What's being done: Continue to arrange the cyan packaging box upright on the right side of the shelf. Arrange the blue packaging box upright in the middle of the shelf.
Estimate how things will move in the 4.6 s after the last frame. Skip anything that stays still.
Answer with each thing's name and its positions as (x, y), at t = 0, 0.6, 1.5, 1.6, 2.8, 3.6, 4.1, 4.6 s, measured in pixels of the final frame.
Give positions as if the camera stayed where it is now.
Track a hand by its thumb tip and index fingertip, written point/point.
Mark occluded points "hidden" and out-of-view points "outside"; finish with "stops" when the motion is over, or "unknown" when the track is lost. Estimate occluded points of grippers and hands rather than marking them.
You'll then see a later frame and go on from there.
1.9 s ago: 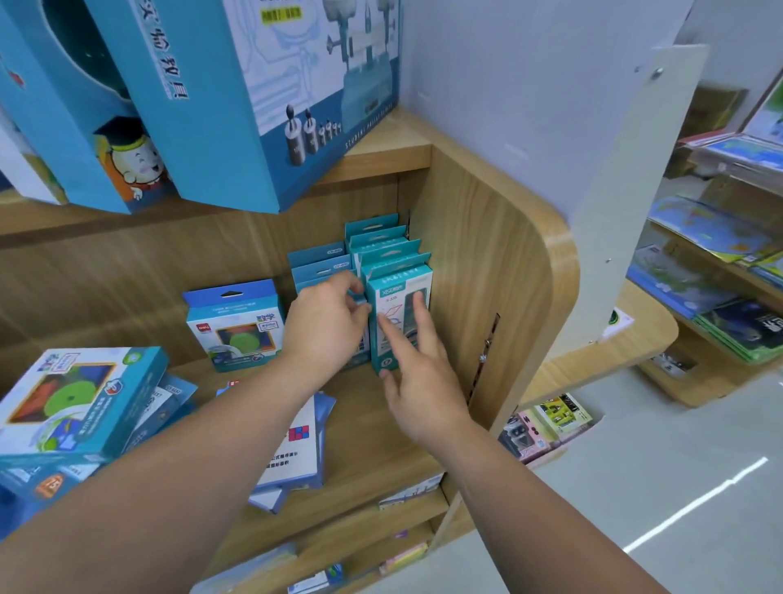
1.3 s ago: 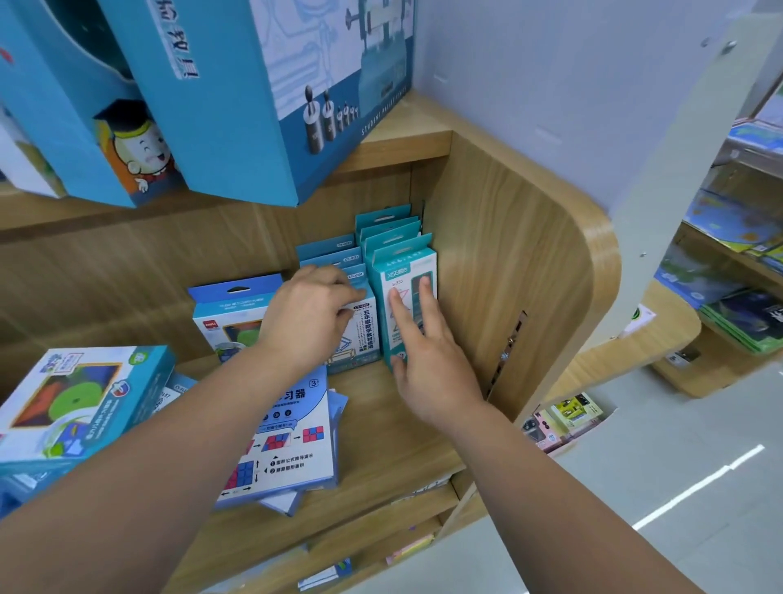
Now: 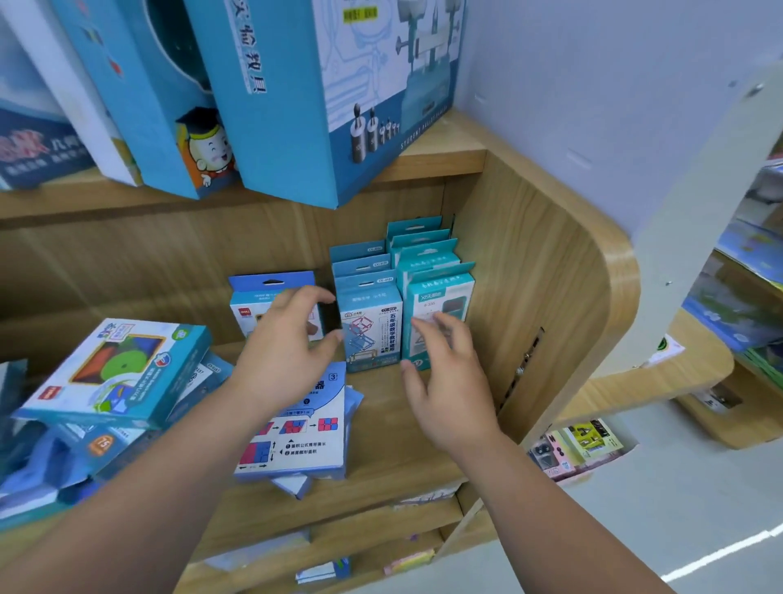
cyan box with green circle picture: (116, 370) (116, 370) (116, 370) (116, 370) (116, 370) (116, 370) (126, 369) (178, 321)
blue and white area-learning box: (300, 429) (300, 429) (300, 429) (300, 429) (280, 436) (235, 463) stops
left hand: (340, 328)/(333, 297) (311, 382)/(294, 338) (424, 285)/(401, 252) (423, 288)/(402, 246) (286, 460)/(269, 409) (77, 427)/(51, 409) (103, 419)/(66, 360) (76, 369)/(61, 317)
right hand: (405, 359)/(415, 315) (397, 362)/(415, 318) (409, 386)/(428, 328) (408, 390)/(428, 331) (303, 435)/(313, 405) (214, 380)/(243, 353) (127, 347)/(171, 332) (184, 299)/(196, 264)

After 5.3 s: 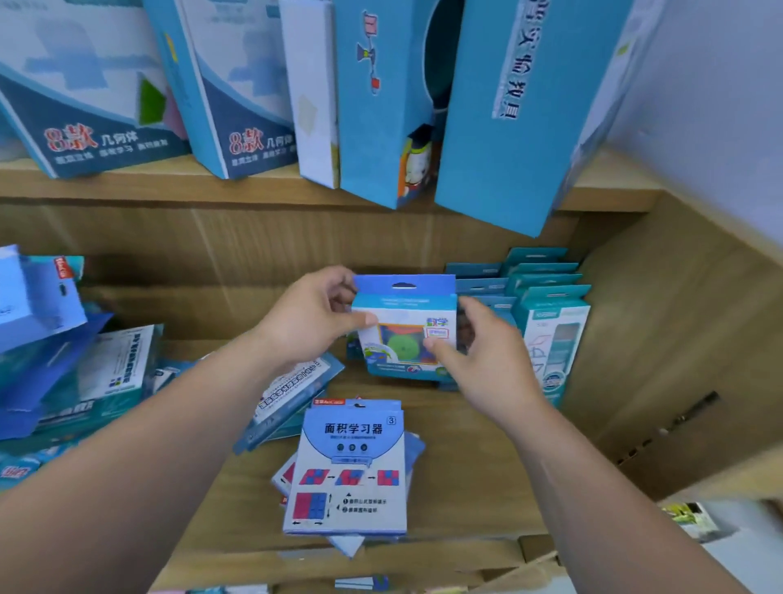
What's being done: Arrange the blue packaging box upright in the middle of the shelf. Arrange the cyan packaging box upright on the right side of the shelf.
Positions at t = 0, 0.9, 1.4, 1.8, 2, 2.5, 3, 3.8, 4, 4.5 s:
light blue box with stick shapes: (499, 311) (481, 329) stops
left hand: (373, 323)/(365, 300) (378, 319)/(344, 284) (392, 322)/(366, 287) (350, 326)/(327, 284) (241, 325)/(218, 292) outside outside outside outside outside
right hand: (427, 337)/(439, 309) (443, 368)/(456, 353) (447, 372)/(458, 355) (420, 364)/(421, 357) (315, 342)/(317, 334) (7, 343)/(30, 302) outside outside outside outside

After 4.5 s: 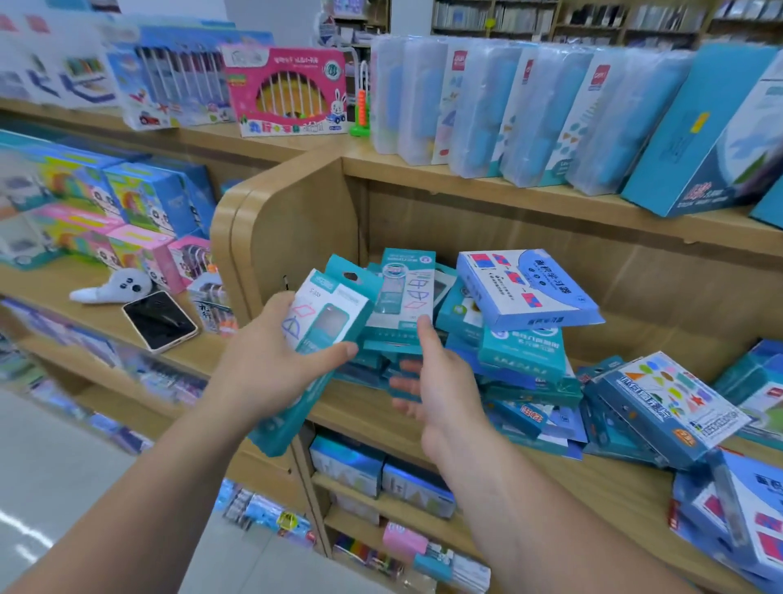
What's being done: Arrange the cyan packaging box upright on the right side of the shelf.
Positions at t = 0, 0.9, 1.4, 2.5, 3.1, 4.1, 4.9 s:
tall cyan box with geometry drawings: (313, 343) (295, 374) (590, 472) outside outside outside outside
tall cyan box with geometry drawings: (401, 300) (421, 438) outside outside outside outside outside
left hand: (354, 343)/(314, 310) (309, 343)/(288, 329) (548, 430)/(575, 420) outside outside outside outside
right hand: (421, 317)/(404, 342) (464, 391)/(463, 401) outside outside outside outside outside

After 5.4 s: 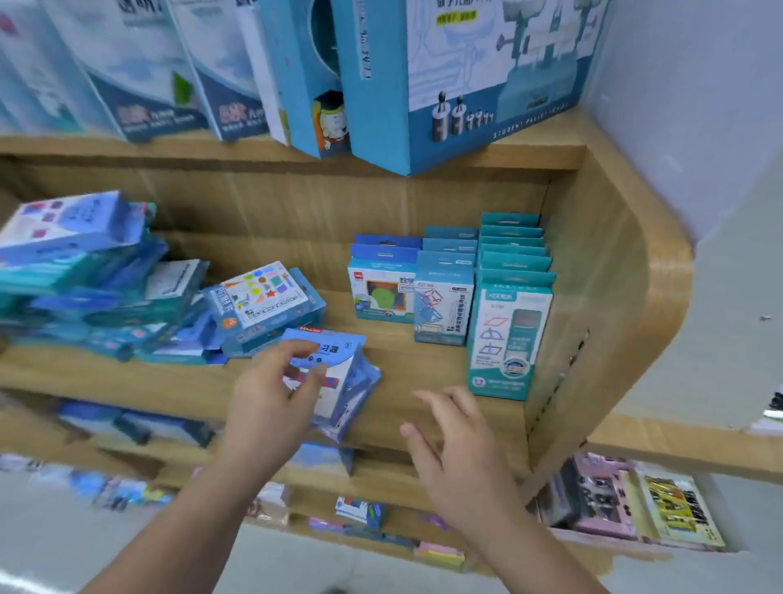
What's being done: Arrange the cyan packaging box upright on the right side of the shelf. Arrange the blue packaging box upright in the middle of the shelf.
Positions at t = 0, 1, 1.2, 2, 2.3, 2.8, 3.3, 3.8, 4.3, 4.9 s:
blue and white area-learning box: (324, 370) (325, 359) (324, 352) (343, 340) (339, 291) (296, 260) (309, 282) (277, 235) (293, 253) (277, 242)
blue box with colorful shapes: (259, 304) (274, 297) (285, 306) (269, 326) (267, 331) (253, 380) (265, 369) (256, 352) (257, 353) (255, 338)
left hand: (319, 365)/(318, 351) (267, 309)/(262, 260) (283, 308)/(287, 261) (265, 335)/(291, 273) (264, 341)/(289, 268) (299, 297)/(289, 254) (294, 282)/(272, 283) (271, 271)/(246, 286) (276, 270)/(249, 284) (266, 253)/(248, 263)
right hand: (404, 425)/(405, 394) (354, 375)/(371, 366) (361, 357)/(372, 356) (376, 345)/(383, 338) (376, 303)/(384, 289) (320, 273)/(335, 258) (339, 302)/(352, 275) (311, 249)/(320, 234) (323, 248)/(336, 220) (246, 330)/(291, 287)

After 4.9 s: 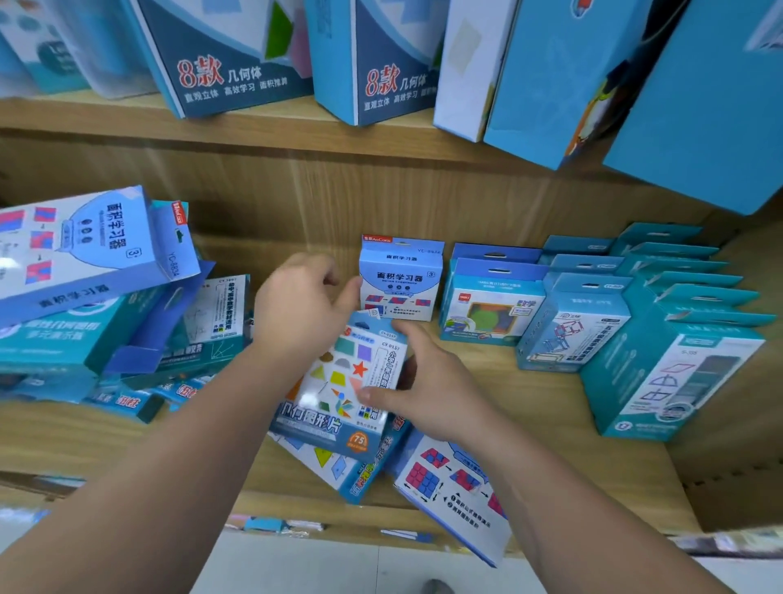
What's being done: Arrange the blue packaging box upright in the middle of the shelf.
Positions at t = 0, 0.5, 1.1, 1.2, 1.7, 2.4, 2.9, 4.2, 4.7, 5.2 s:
blue and white area-learning box: (458, 490) (458, 490) (458, 490) (458, 490) (458, 490) (458, 490) (481, 465) (476, 280) (446, 284) (429, 283)
blue box with colorful shapes: (343, 386) (354, 363) (410, 340) (416, 337) (443, 333) (404, 369) (412, 370) (506, 385) stops
cyan box with blue and yellow shapes: (336, 463) (336, 463) (353, 422) (353, 413) (364, 353) (353, 339) (357, 344) (449, 402) stops
blue box with colorful shapes: hidden hidden hidden hidden hidden (321, 341) (321, 341) (359, 343) (355, 344) (367, 348)
left hand: (355, 276)/(332, 290) (319, 406)/(286, 375) (341, 423)/(303, 390) (340, 415)/(310, 391) (357, 356)/(311, 329) (410, 403)/(364, 326) (410, 408)/(368, 327) (420, 376)/(385, 334) (364, 370)/(356, 335) (376, 391)/(364, 312)
right hand: (355, 391)/(389, 319) (379, 368)/(395, 325) (430, 346)/(445, 296) (440, 342)/(454, 295) (470, 333)/(481, 274) (435, 366)/(452, 323) (491, 486)/(506, 419) (496, 300)/(512, 233) (463, 297)/(469, 241) (447, 292)/(452, 243)

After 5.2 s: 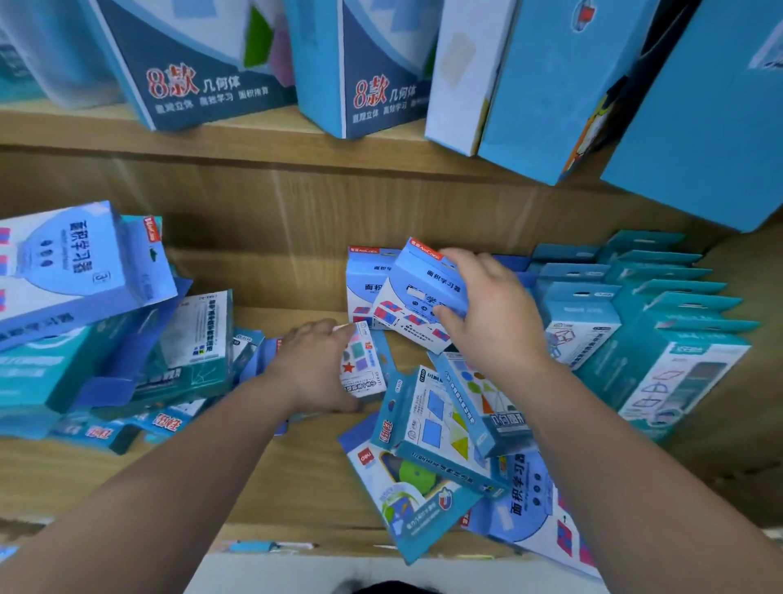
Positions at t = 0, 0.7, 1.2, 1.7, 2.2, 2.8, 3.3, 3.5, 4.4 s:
cyan box with green circle picture: (573, 362) (573, 362) (573, 362) (573, 362) (573, 362) (463, 312) (480, 309) (480, 311) (489, 318)
blue and white area-learning box: (367, 282) (367, 282) (367, 282) (367, 282) (367, 282) (367, 282) (403, 257) stops
blue and white area-learning box: (421, 296) (438, 281) (448, 283) (445, 285) (383, 309) (395, 306) (397, 306) (396, 307) (401, 313)
blue box with colorful shapes: (357, 363) (362, 359) (363, 355) (390, 368) (366, 405) (349, 413) stops
left hand: (368, 408)/(353, 325) (386, 371)/(364, 323) (384, 364)/(371, 329) (408, 362)/(370, 333) (398, 406)/(352, 355) (383, 321)/(333, 274) (387, 304)/(372, 289) (389, 303)/(375, 290) (416, 458)/(416, 402)
right hand: (439, 304)/(443, 254) (462, 288)/(465, 227) (475, 293)/(480, 228) (468, 295)/(470, 232) (400, 308)/(386, 253) (462, 299)/(470, 270) (505, 310)/(503, 275) (508, 314)/(502, 275) (438, 557)/(446, 490)

